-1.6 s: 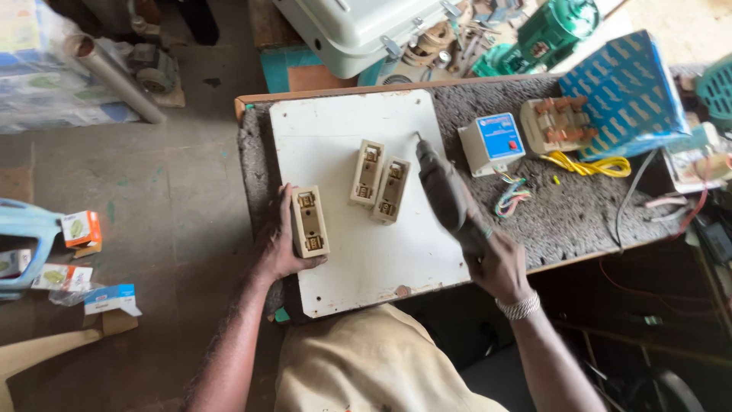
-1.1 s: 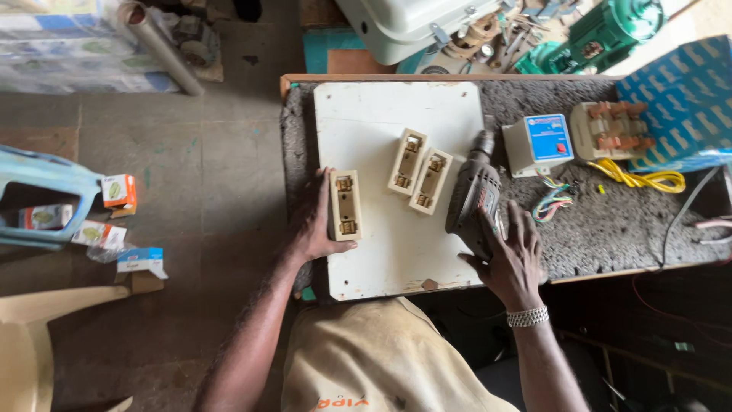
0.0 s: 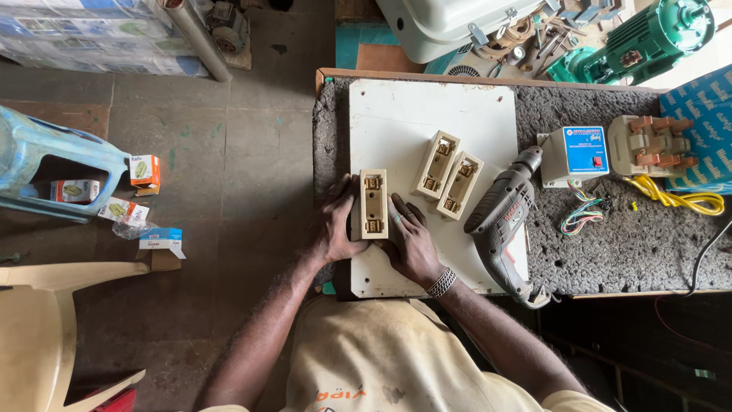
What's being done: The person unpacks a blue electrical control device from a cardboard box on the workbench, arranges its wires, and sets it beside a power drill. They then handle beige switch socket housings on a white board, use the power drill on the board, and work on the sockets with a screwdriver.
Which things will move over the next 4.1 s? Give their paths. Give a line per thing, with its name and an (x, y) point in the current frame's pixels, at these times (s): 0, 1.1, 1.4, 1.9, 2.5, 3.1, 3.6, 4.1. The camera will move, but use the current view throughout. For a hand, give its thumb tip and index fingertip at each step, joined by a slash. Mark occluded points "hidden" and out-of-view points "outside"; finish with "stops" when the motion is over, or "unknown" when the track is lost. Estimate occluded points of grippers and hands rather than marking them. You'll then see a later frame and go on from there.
beige socket housing: (437, 164) (437, 164) (437, 164) (437, 164) (419, 196) (413, 202) stops
beige socket housing: (460, 184) (460, 184) (454, 185) (515, 134) (509, 141) stops
left hand: (378, 239)/(363, 171) (373, 243)/(366, 157) stops
right hand: (380, 246)/(388, 194) (383, 244)/(387, 197) (426, 223)/(449, 154) (464, 173)/(491, 109) (407, 238)/(430, 155) (401, 242)/(428, 162) (398, 243)/(423, 162) (396, 244)/(430, 158)

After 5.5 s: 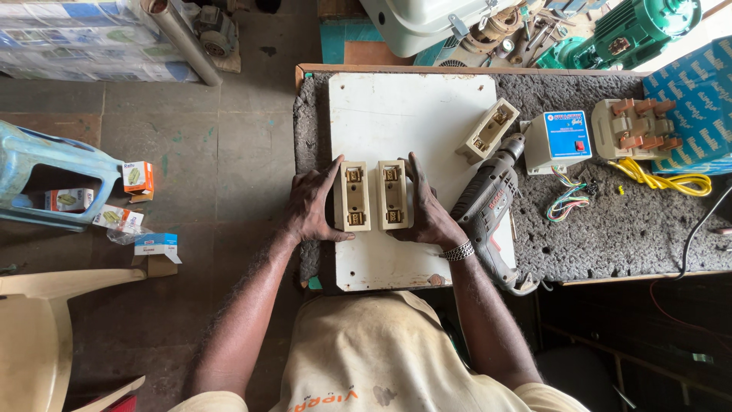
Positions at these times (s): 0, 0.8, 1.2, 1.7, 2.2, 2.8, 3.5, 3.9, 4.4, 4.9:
grey power drill: (486, 201) (486, 201) (486, 201) (522, 193) (511, 202) (543, 217) (499, 244) (466, 259) (456, 281) (509, 248)
small dark screw: hidden hidden hidden hidden hidden hidden (548, 162) (539, 170) (533, 182) (518, 68)
left hand: (362, 245)/(344, 145) (365, 245)/(344, 145) (354, 222)/(325, 160) (497, 199)/(466, 166) (488, 212)/(452, 179) (499, 245)/(475, 197) (470, 269)/(453, 210) (448, 282)/(437, 222) (446, 304)/(430, 237) (505, 256)/(468, 208)
right hand: (382, 237)/(414, 146) (381, 237)/(411, 146) (441, 243)/(485, 198) (452, 224)/(526, 191) (602, 190)/(609, 178) (600, 156)/(600, 149) (576, 142)/(571, 139) (563, 154)/(558, 152) (560, 171)/(549, 170) (487, 310)/(525, 220)

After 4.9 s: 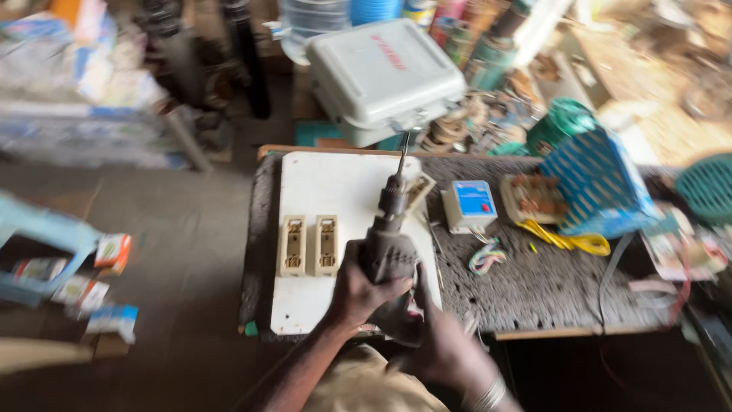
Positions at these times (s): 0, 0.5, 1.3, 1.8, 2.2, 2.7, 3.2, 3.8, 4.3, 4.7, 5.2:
grey power drill: (390, 261) (488, 252) (373, 176) (360, 185) (355, 183) (351, 187) (343, 187) (345, 179) (346, 180) stops
left hand: (409, 284)/(382, 247) (509, 337)/(515, 245) (353, 168)/(357, 148) (340, 181)/(348, 169) (336, 182)/(345, 173) (340, 178)/(342, 172) (337, 186)/(341, 175) (335, 178)/(341, 171) (336, 180)/(341, 171) stops
right hand: (407, 347)/(432, 259) (501, 340)/(514, 267) (396, 198)/(392, 172) (369, 204)/(367, 188) (358, 205)/(355, 179) (358, 209)/(353, 174) (342, 223)/(342, 175) (349, 218)/(344, 173) stops

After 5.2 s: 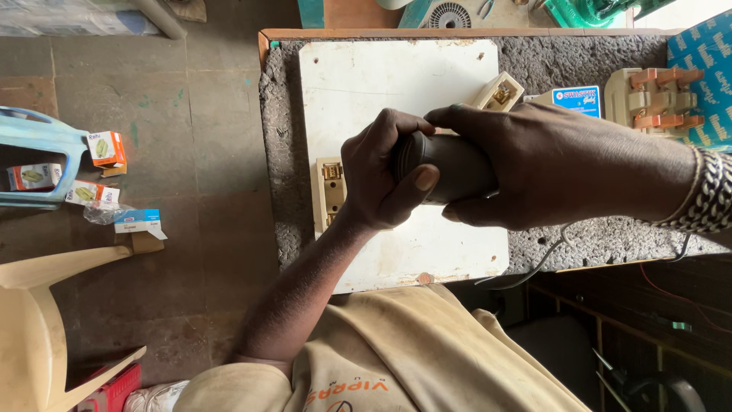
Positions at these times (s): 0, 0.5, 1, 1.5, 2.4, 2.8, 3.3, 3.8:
grey power drill: (451, 167) (446, 169) (444, 170) (440, 170) (442, 168) (602, 233) (599, 240) (550, 223)
left hand: (433, 169)/(423, 130) (431, 169)/(418, 130) (430, 171)/(415, 132) (427, 175)/(410, 135) (421, 162)/(406, 128) (514, 231)/(495, 143) (374, 235)/(346, 189) (368, 232)/(350, 195)
right hand: (447, 222)/(427, 124) (444, 220)/(427, 122) (440, 221)/(419, 128) (445, 217)/(417, 127) (463, 201)/(420, 134) (640, 267)/(626, 164) (589, 282)/(632, 243) (549, 264)/(554, 239)

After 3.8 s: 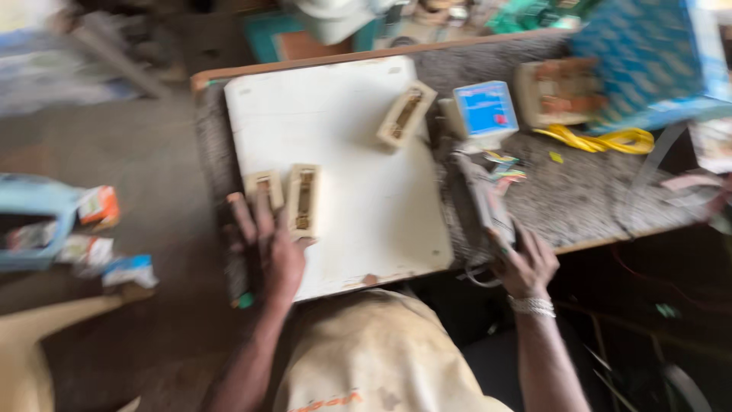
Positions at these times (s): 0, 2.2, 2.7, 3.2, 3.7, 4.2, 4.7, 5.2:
yellow screwdriver with green handle: hidden hidden hidden (461, 283) (372, 346) (317, 298) (322, 302) (305, 303)
right hand: (497, 254)/(490, 226) (463, 254)/(468, 252) (466, 249)/(470, 251) (457, 282)/(459, 288) (364, 397)/(379, 362) (322, 347)/(329, 311) (330, 341)/(332, 308) (305, 340)/(317, 307)

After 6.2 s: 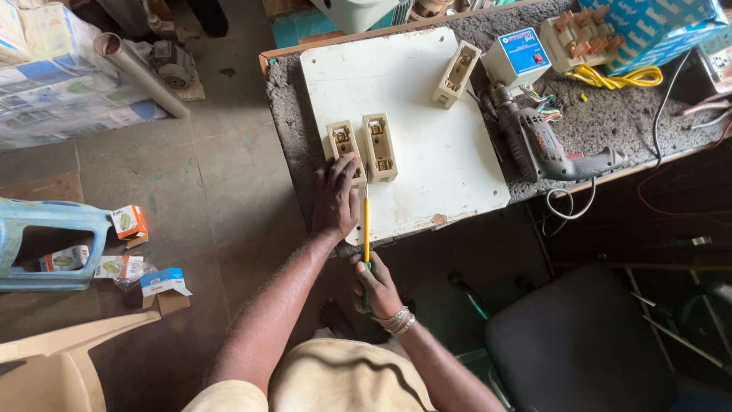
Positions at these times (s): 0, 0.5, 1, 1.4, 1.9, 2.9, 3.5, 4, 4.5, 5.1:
yellow screwdriver with green handle: (367, 243) (359, 245) (357, 246) (375, 255) (420, 215) (420, 206) (419, 125) stops
left hand: (351, 188)/(360, 149) (351, 187)/(359, 148) (351, 187)/(359, 149) (353, 187)/(353, 147) (365, 180)/(347, 141) (365, 180)/(345, 141) (380, 209)/(375, 173) (520, 93)/(525, 82) (560, 98)/(561, 100) (595, 55)/(599, 50)
right hand: (359, 262)/(353, 262) (342, 270)/(341, 271) (342, 261)/(340, 261) (371, 286)/(368, 286) (424, 241)/(432, 206) (420, 243)/(426, 205) (491, 184)/(510, 149) (509, 182)/(538, 120) (506, 181)/(530, 143) (513, 176)/(542, 112)

